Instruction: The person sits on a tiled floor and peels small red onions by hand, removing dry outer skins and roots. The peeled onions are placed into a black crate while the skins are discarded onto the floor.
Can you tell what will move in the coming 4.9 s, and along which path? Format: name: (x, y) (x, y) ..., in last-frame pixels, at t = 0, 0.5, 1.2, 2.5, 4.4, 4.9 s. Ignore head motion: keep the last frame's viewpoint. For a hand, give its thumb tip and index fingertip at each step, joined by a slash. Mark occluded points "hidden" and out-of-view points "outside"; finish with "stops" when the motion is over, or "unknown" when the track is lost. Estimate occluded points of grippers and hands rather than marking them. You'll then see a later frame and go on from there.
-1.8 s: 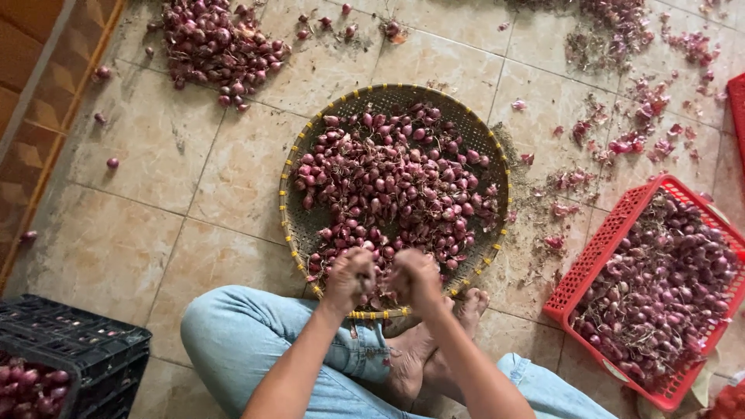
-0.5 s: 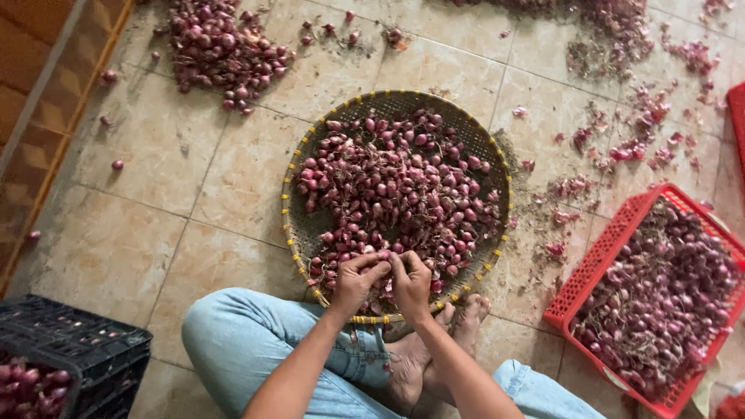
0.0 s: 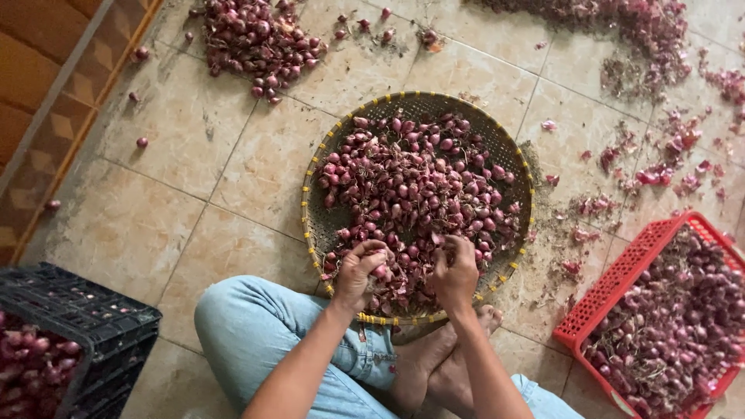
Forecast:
handful of small red onions: (378, 270) (363, 258) (362, 254) (381, 271) hidden hidden
left hand: (383, 253)/(382, 244) (368, 245)/(365, 238) (366, 243)/(361, 237) (373, 235)/(387, 240) unknown
right hand: (435, 246)/(440, 241) (404, 230)/(406, 218) (403, 218)/(409, 210) (412, 261)/(399, 230) (432, 222)/(440, 196) (431, 242)/(425, 235)

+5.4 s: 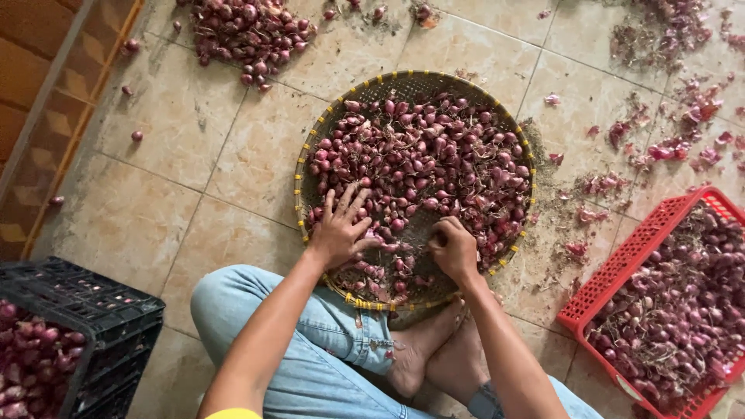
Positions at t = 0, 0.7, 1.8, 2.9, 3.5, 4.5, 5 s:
handful of small red onions: hidden hidden (385, 279) (362, 282) (298, 252) (320, 234) (367, 250)
left hand: (380, 243)/(371, 219) (375, 243)/(382, 238) (394, 275)/(395, 264) (387, 273)/(378, 273) (291, 232)/(300, 233) (327, 231)/(326, 228) (370, 235)/(373, 236)
right hand: (434, 240)/(431, 231) (428, 217)/(422, 205) (385, 258)/(388, 270) (369, 287)/(360, 253) (356, 234)/(353, 220) (346, 242)/(339, 233) (389, 233)/(388, 235)

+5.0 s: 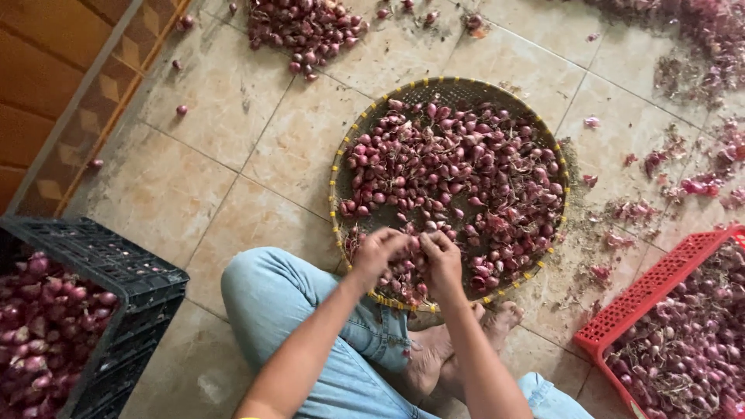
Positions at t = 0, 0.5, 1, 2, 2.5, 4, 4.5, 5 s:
handful of small red onions: (398, 249) (405, 262) (414, 263) (415, 262) (409, 266) (365, 249) hidden hidden
left hand: (404, 234)/(405, 236) (411, 245)/(410, 242) (415, 247)/(417, 248) (433, 263)/(429, 247) (420, 253)/(417, 247) (389, 250)/(382, 245) (40, 279)/(63, 278) (336, 225)/(326, 218)
right hand: (422, 235)/(420, 237) (408, 253)/(411, 239) (433, 242)/(425, 256) (431, 251)/(429, 255) (444, 248)/(441, 247) (474, 242)/(469, 259) (483, 239)/(473, 216) (520, 230)/(505, 243)

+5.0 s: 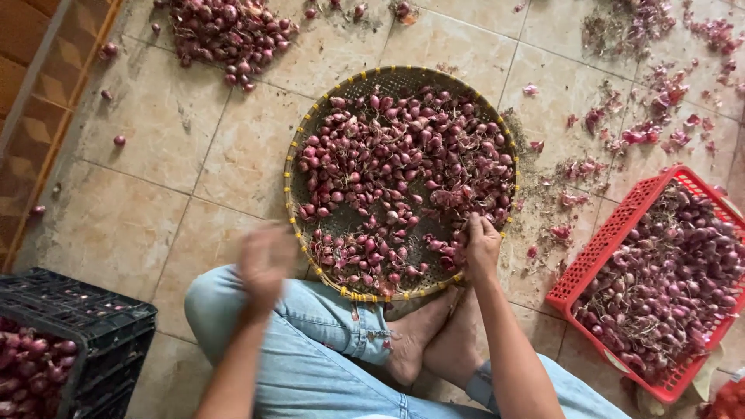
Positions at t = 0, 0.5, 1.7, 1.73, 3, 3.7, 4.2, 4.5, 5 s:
handful of small red onions: hidden hidden (327, 251) (327, 252) (363, 254) (327, 234) (378, 252) (377, 260) (383, 262)
left hand: (291, 242)/(278, 237) (438, 250)/(439, 250) (322, 232)/(325, 234) (323, 232)/(325, 234) (368, 257)/(371, 255) (340, 233)/(334, 220) (379, 252)/(379, 238) (397, 260)/(387, 245) (387, 248)/(386, 246)
right hand: (477, 214)/(466, 229) (466, 226)/(462, 226) (385, 233)/(380, 218) (385, 231)/(382, 219) (405, 244)/(402, 234) (372, 270)/(372, 255) (403, 235)/(404, 246) (392, 239)/(395, 251) (433, 227)/(421, 230)

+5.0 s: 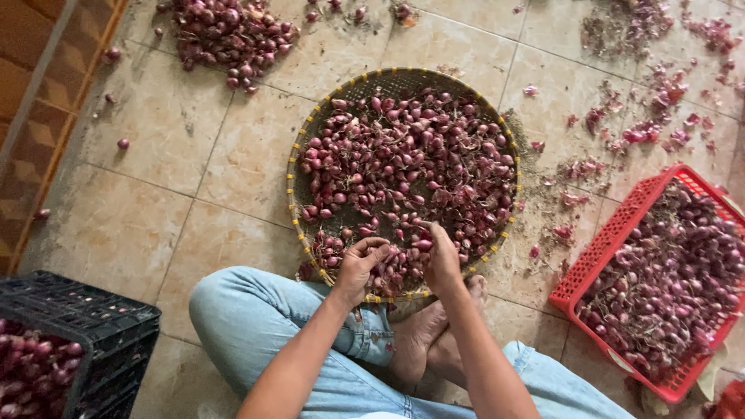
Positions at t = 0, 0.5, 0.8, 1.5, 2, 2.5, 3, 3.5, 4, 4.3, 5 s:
left hand: (388, 247)/(387, 244) (398, 252)/(394, 244) (387, 246)/(384, 244) (394, 255)/(391, 249) (380, 241)/(385, 235) (377, 238)/(380, 234) (393, 252)/(393, 241) (389, 251)/(386, 238) (373, 238)/(380, 236) (363, 236)/(375, 239) (372, 255)/(381, 237)
right hand: (434, 225)/(421, 229) (400, 242)/(392, 235) (390, 246)/(387, 236) (393, 250)/(393, 254) (429, 232)/(432, 231) (412, 244)/(403, 240) (407, 242)/(406, 254) (404, 243)/(394, 245) (385, 262)/(393, 240) (396, 255)/(395, 245) (409, 250)/(391, 243)

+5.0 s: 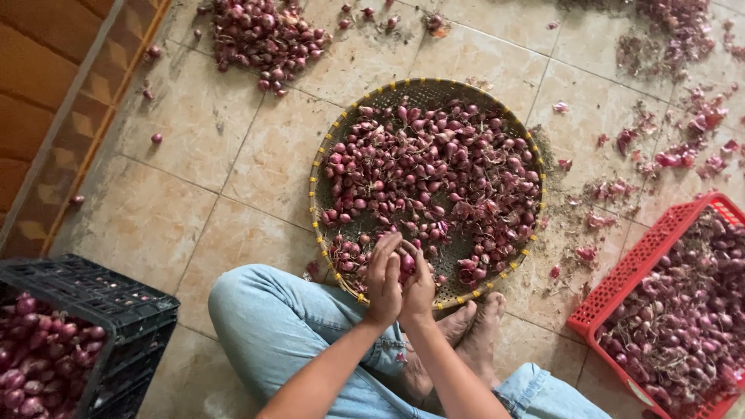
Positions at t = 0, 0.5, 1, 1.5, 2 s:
handful of small red onions: (404, 263) (393, 271) (379, 274) (151, 313) hidden
left hand: (392, 256)/(402, 239) (378, 251)/(396, 245) (376, 252)/(387, 250) (132, 306)/(129, 304) unknown
right hand: (429, 254)/(411, 246) (409, 266)/(401, 255) (389, 280)/(382, 272) (359, 229)/(342, 210) (423, 219)/(419, 215)

